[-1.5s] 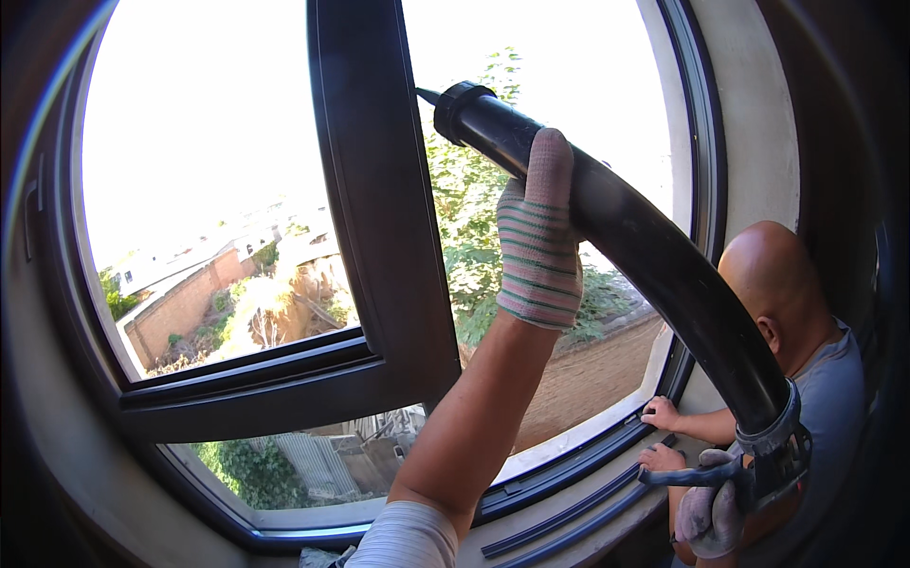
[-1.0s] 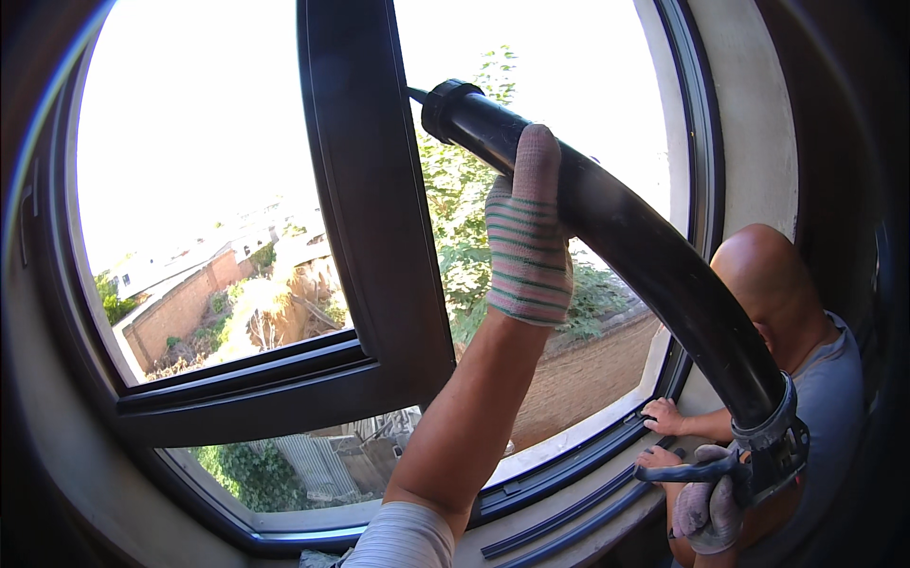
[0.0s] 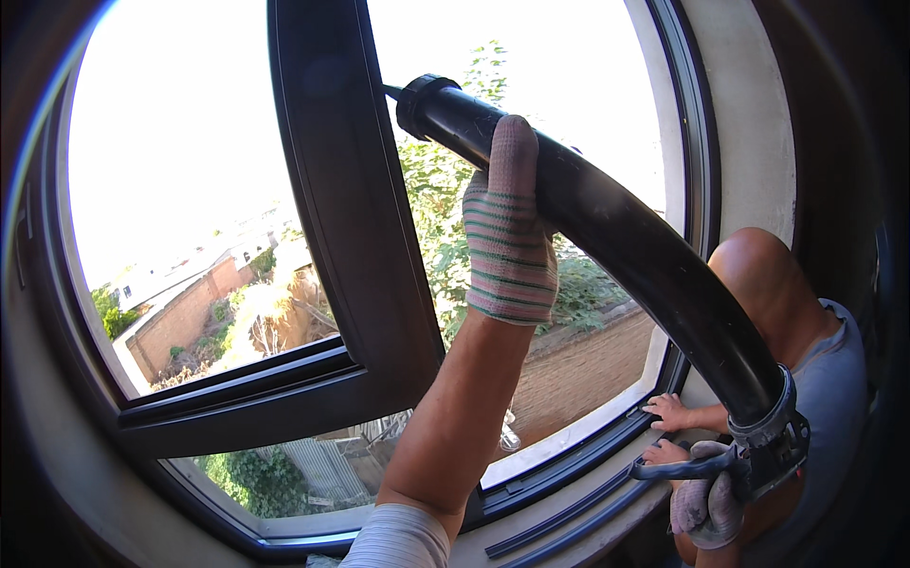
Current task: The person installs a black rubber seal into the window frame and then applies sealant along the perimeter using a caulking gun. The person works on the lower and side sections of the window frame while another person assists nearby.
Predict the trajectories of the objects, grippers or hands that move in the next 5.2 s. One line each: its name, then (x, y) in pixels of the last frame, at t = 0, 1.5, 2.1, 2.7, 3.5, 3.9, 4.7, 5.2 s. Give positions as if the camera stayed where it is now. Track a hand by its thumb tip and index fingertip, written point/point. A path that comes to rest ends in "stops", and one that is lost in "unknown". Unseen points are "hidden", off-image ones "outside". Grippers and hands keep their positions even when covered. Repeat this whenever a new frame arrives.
black caulking gun: (620, 236) (632, 219) (628, 242) (603, 300) (594, 369) (581, 410) (574, 485) (570, 508)
left hand: (513, 124)/(527, 139) (482, 100)/(516, 112) (493, 122)/(519, 129) (498, 199)/(557, 213) (528, 305)/(561, 295) (535, 368)/(558, 345) (544, 458)/(559, 437) (543, 483)/(558, 464)
right hand: (723, 478)/(697, 449) (741, 515)/(714, 497) (738, 523)/(712, 508) (714, 543)/(689, 534) (695, 565)/(677, 558) outside outside outside

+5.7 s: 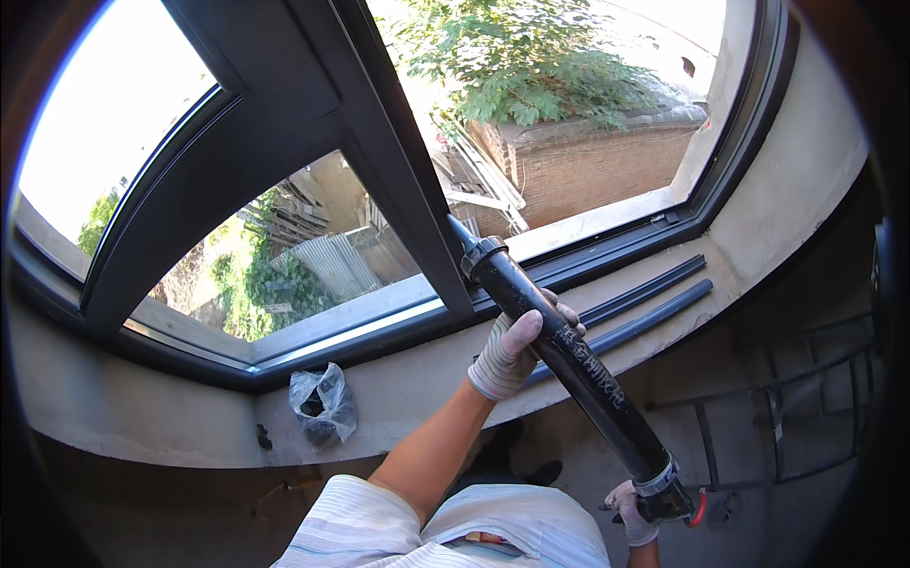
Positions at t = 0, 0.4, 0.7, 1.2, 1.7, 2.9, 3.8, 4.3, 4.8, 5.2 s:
black caulking gun: (566, 358) (559, 368) (560, 379) (559, 381) (574, 403) (590, 404) (600, 405) (599, 388) (586, 376) (577, 371)
left hand: (539, 316)/(555, 297) (536, 330)/(549, 316) (535, 337)/(547, 330) (533, 339)/(544, 335) (521, 328)/(536, 331) (578, 364)/(579, 366) (615, 400)/(610, 386) (575, 347)/(583, 350) (553, 331)/(567, 333) (543, 325)/(558, 319)
right hand: (622, 487)/(617, 501) (613, 494)/(608, 507) (611, 496)/(606, 511) (611, 502)/(610, 510) (612, 510)/(626, 493) (669, 513)/(644, 515) (652, 502)/(628, 511) (688, 498)/(671, 503) (696, 495)/(680, 497) (692, 489)/(677, 491)

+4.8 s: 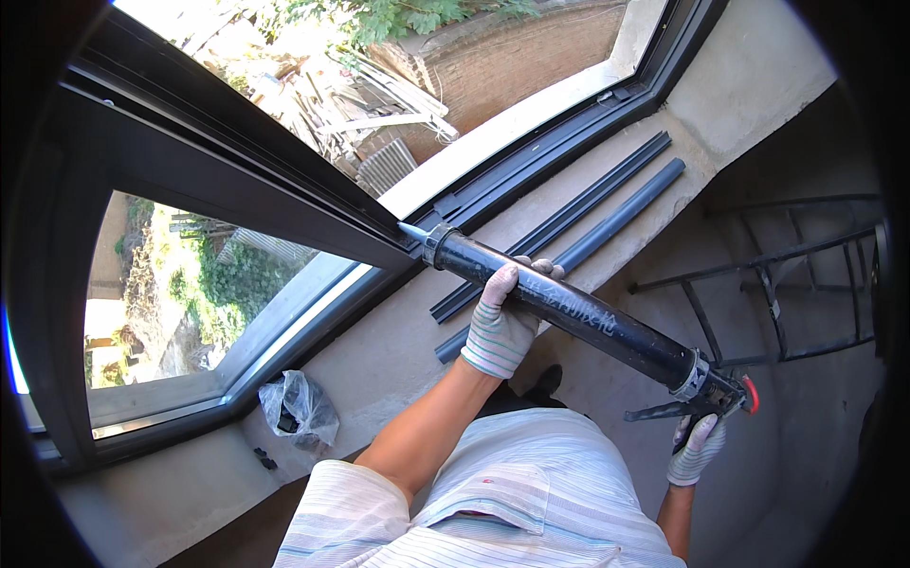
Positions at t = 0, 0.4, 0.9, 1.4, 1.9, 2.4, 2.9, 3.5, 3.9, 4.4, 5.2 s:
black caulking gun: (566, 308) (554, 305) (560, 298) (564, 308) (594, 321) (669, 318) (678, 331) (644, 362) (595, 406) (518, 462) outside
metal stepladder: (771, 288) (771, 288) (771, 288) (771, 288) (771, 288) (771, 288) (771, 288) (827, 297) (806, 366) (759, 436) (781, 421)
left hand: (512, 269)/(530, 265) (498, 268)/(515, 252) (511, 263)/(517, 253) (525, 264)/(522, 268) (608, 294)/(599, 281) (670, 297)/(660, 283) (682, 327)/(671, 310) (646, 358)/(634, 341) (600, 402)/(587, 383) (530, 456)/(521, 440) outside/(595, 561)
right hand: (714, 415)/(697, 415) (710, 411)/(693, 409) (719, 388)/(700, 394) (696, 388)/(677, 404) (666, 401)/(646, 402) (727, 358)/(727, 359) (752, 305)/(765, 290) (729, 333)/(736, 319) (687, 373)/(696, 359) (616, 416)/(628, 401) unknown

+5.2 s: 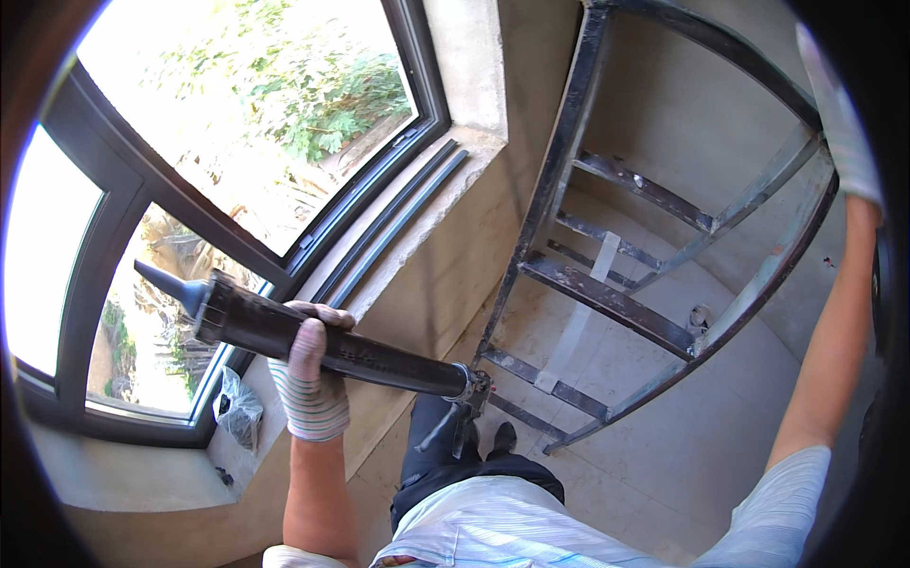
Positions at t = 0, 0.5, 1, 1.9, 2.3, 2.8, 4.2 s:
black caulking gun: (338, 351) (357, 287) (347, 149) (212, 19) (246, 1) outside hidden
metal stepladder: (637, 256) (655, 249) stops
left hand: (314, 320)/(315, 310) (315, 246)/(321, 232) (342, 123)/(342, 128) outside outside outside unknown

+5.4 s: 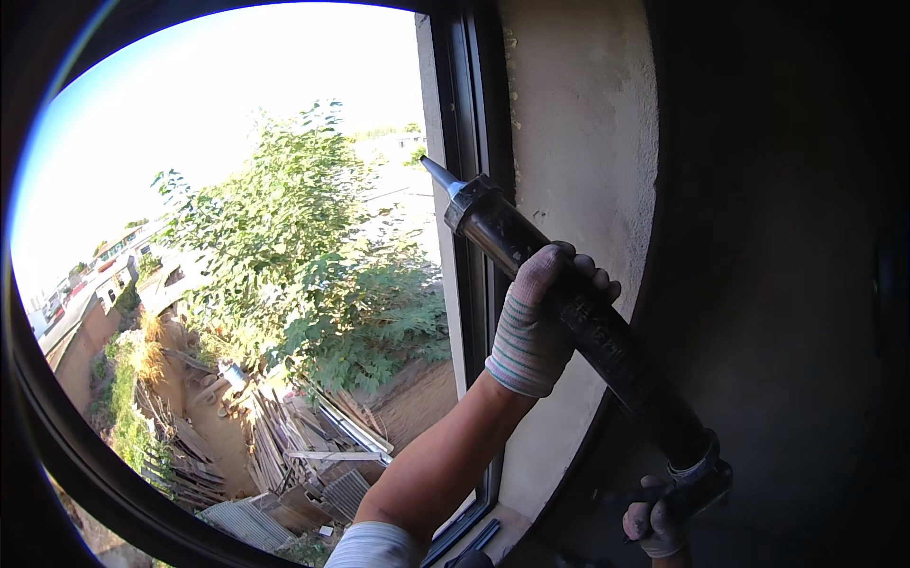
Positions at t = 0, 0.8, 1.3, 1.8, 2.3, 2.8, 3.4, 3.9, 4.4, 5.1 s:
black caulking gun: (586, 315) (621, 176) (624, 121) (627, 108) (626, 122) (707, 276) (705, 289) (666, 203) (641, 82) (628, 67)
left hand: (553, 250)/(569, 254) (572, 106)/(600, 132) (562, 37)/(575, 76) (575, 36)/(582, 64) (587, 48)/(580, 82) (740, 295)/(704, 247) (736, 333)/(710, 277) (687, 157)/(668, 174) (561, 6)/(586, 42) (535, 1)/(564, 28)
right hand: (661, 509)/(644, 480) (722, 405)/(693, 386) (743, 342)/(708, 328) (750, 340)/(713, 326) (748, 349)/(711, 340) (742, 449)/(710, 440) (737, 457)/(707, 443) (736, 443)/(718, 416) (784, 330)/(753, 300) (781, 299)/(745, 268)

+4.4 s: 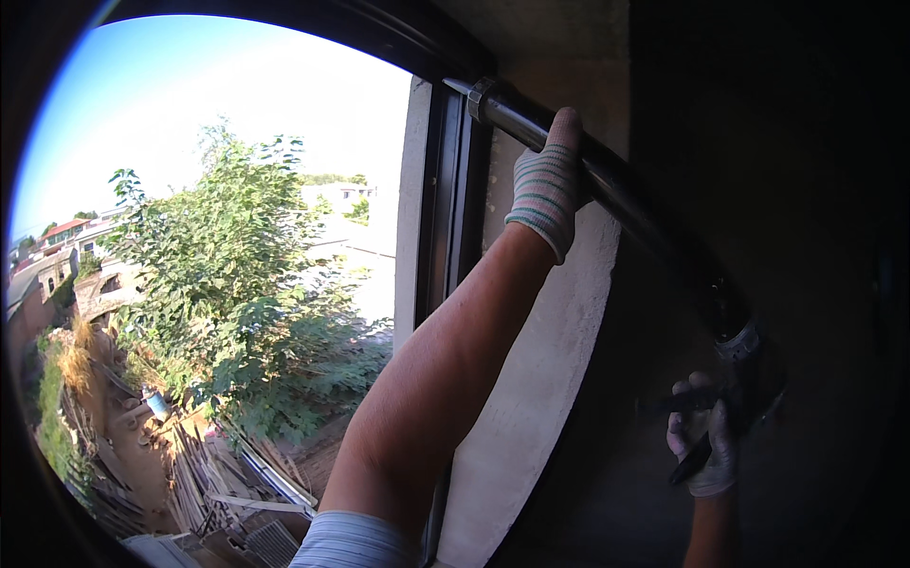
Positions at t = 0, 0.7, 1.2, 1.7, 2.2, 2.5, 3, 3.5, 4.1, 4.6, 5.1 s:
black caulking gun: (623, 192) (614, 177) (615, 174) (616, 174) (615, 177) (617, 175) (617, 173) (618, 167) (616, 160) (612, 153) (611, 150)
left hand: (570, 110)/(576, 143) (544, 98)/(555, 123) (539, 93)/(553, 120) (536, 94)/(552, 120) (531, 96)/(541, 114) (528, 93)/(551, 118) (523, 93)/(549, 113) (521, 86)/(548, 106) (511, 74)/(540, 97) (489, 57)/(526, 89) (487, 49)/(517, 85)
right hand: (725, 398)/(696, 376) (724, 376)/(691, 352) (725, 372)/(690, 347) (728, 374)/(694, 363) (726, 370)/(701, 377) (729, 364)/(703, 382) (733, 364)/(707, 385) (741, 364)/(713, 388) (743, 368)/(719, 394) (749, 375)/(726, 400) (749, 378)/(726, 399)

